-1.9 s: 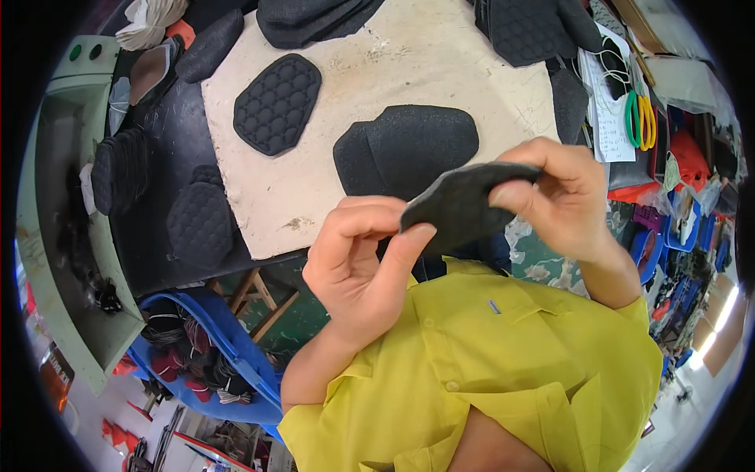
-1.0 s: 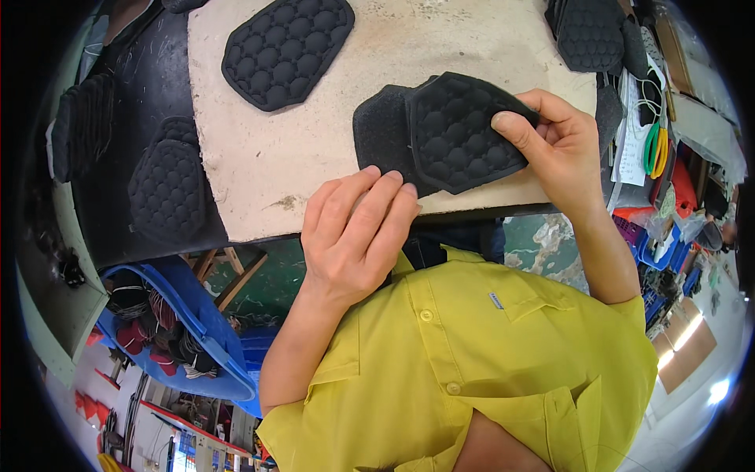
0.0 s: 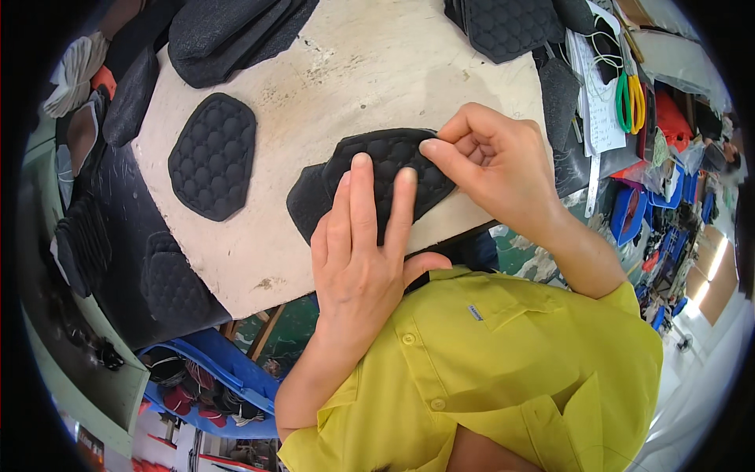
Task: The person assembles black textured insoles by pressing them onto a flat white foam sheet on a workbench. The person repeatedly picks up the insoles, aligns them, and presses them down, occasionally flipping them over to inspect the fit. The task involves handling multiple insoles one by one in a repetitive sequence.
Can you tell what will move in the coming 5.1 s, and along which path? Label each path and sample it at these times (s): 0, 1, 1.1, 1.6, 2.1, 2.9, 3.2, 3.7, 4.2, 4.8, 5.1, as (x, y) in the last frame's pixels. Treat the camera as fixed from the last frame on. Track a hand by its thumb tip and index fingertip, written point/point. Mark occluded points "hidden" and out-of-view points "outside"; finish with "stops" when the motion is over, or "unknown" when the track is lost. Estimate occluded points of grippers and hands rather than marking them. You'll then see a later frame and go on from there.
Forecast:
black quilted insole pad: (392, 177) (169, 277) (169, 277) (169, 277) (169, 277) (169, 277) (169, 277) (169, 277) (169, 277) hidden hidden
black quilted insole pad: (212, 156) (215, 161) (221, 152) (246, 163) (366, 208) (359, 194) (371, 196) (390, 270) (390, 317) (172, 280) (172, 280)
flat black foam piece: (309, 201) (309, 201) (309, 201) (309, 201) (309, 201) (339, 184) (357, 180) (387, 265) (383, 330) hidden hidden
left hand: (446, 258)/(404, 178) (157, 303)/(135, 301) (164, 299)/(137, 302) (308, 285)/(304, 286) (336, 277)/(333, 273) (413, 258)/(355, 213) (424, 261)/(359, 202) (352, 288)/(323, 268) (323, 354)/(319, 350) (211, 298)/(191, 294) (294, 283)/(289, 281)
right hand: (427, 148)/(448, 147) (234, 154)/(220, 129) (229, 141)/(209, 117) (277, 122)/(269, 86) (372, 176)/(375, 166) (371, 190)/(362, 177) (390, 172)/(404, 164) (430, 256)/(440, 257) (448, 254)/(443, 253) (537, 11)/outside outside

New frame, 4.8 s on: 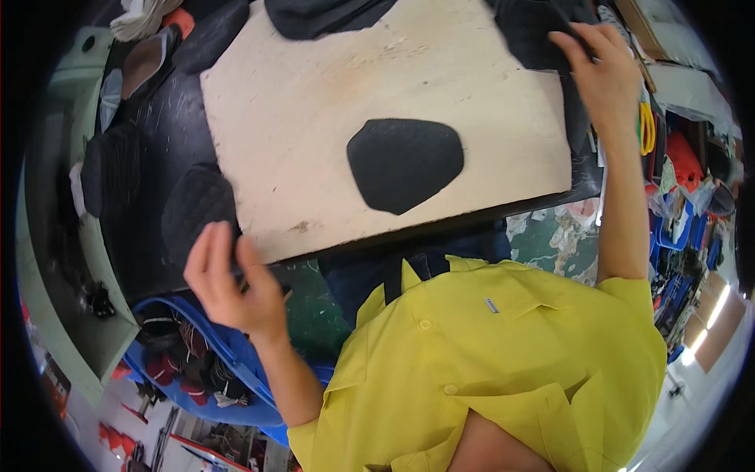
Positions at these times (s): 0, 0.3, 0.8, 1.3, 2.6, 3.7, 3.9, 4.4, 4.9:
black quilted insole pad: (537, 33) (535, 35) (538, 30) (440, 172) (410, 164) (407, 166) (403, 169) (424, 286) (204, 214)
flat black foam piece: (405, 164) (405, 164) (405, 164) (405, 164) (405, 164) (403, 141) (403, 141) (425, 262) hidden
left hand: (240, 235)/(222, 223) (329, 235)/(329, 226) (364, 231)/(367, 222) (436, 216)/(415, 169) (363, 236)/(363, 228) (451, 232)/(402, 165) (452, 238)/(416, 166) (375, 280)/(392, 252) (211, 237)/(189, 228)
right hand: (567, 36)/(578, 20) (555, 25)/(555, 16) (577, 15)/(587, 12) (483, 151)/(494, 140) (432, 153)/(437, 149) (436, 150)/(450, 144) (430, 153)/(443, 145) (451, 248)/(444, 240) (481, 127)/(493, 80)

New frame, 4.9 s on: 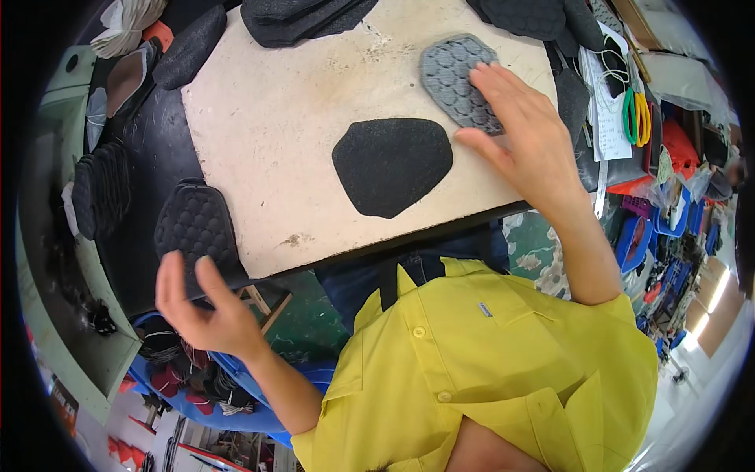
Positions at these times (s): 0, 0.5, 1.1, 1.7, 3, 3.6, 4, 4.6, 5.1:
black quilted pad with gray underside: (465, 83) (490, 146) (404, 163) (402, 164) (406, 265) (397, 281) (190, 257) stops
black quilted insole pad: hidden hidden hidden hidden hidden hidden outside (522, 2) (416, 171)
flat black foam piece: (392, 165) (392, 165) (392, 165) (392, 165) (395, 262) (393, 267) hidden hidden hidden
flat black foam piece: hidden hidden hidden hidden (405, 234) (379, 169) stops
left hand: (203, 258)/(180, 251) (398, 249)/(370, 219) (376, 244)/(365, 232) (396, 241)/(373, 209) (355, 266)/(350, 216) (343, 286)/(354, 268) (177, 288)/(154, 286) (397, 246)/(373, 209) (361, 246)/(354, 234)
right hand: (469, 128)/(479, 79) (545, 135)/(531, 122) (418, 151)/(420, 144) (416, 152)/(416, 137) (449, 244)/(448, 232) (396, 273)/(374, 234) outside (555, 18)/(564, 3) (426, 154)/(429, 147)

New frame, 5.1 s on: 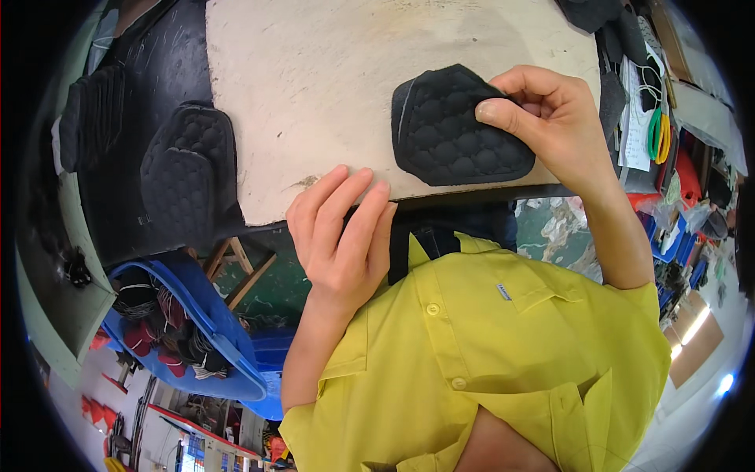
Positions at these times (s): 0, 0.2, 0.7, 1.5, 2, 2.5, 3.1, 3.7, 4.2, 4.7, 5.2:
black quilted insole pad: (465, 127) (460, 131) (457, 130) (439, 141) (416, 159) (177, 181) stops
black quilted insole pad: hidden hidden hidden hidden hidden outside outside outside (581, 44) (474, 129) (468, 132)
flat black foam piece: (407, 118) (407, 118) (407, 118) (450, 114) (440, 140) hidden hidden hidden hidden hidden hidden
flat black foam piece: hidden hidden hidden hidden hidden outside (411, 60) (456, 105) (434, 121) stops
left hand: (383, 202)/(381, 186) (386, 201)/(384, 185) (425, 213)/(414, 172) (485, 213)/(449, 124) (409, 185)/(385, 149) (150, 215)/(123, 212) (369, 139)/(383, 117) (452, 146)/(448, 98) (378, 203)/(373, 173) (396, 207)/(400, 194) (429, 206)/(425, 174)
right hand: (479, 111)/(480, 106) (470, 113)/(472, 108) (461, 112)/(468, 106) (491, 122)/(499, 126) (490, 168)/(502, 125) outside (453, 96)/(450, 79) (557, 7)/outside (608, 50)/(594, 28) (492, 122)/(495, 115) (480, 123)/(485, 113)

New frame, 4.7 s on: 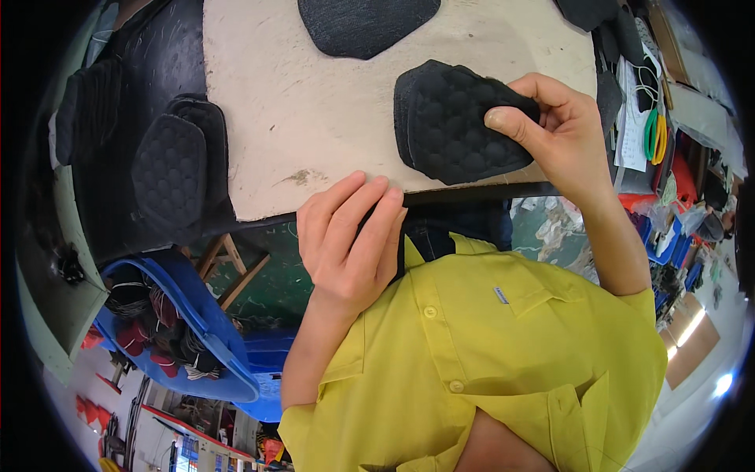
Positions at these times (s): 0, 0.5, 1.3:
flat black foam piece: (410, 112) (410, 112) (448, 106)
left hand: (389, 204)/(393, 190) (423, 204)/(419, 170) (487, 214)/(463, 122)
right hand: (487, 117)/(491, 111) (475, 119)/(481, 109) (498, 120)/(508, 128)

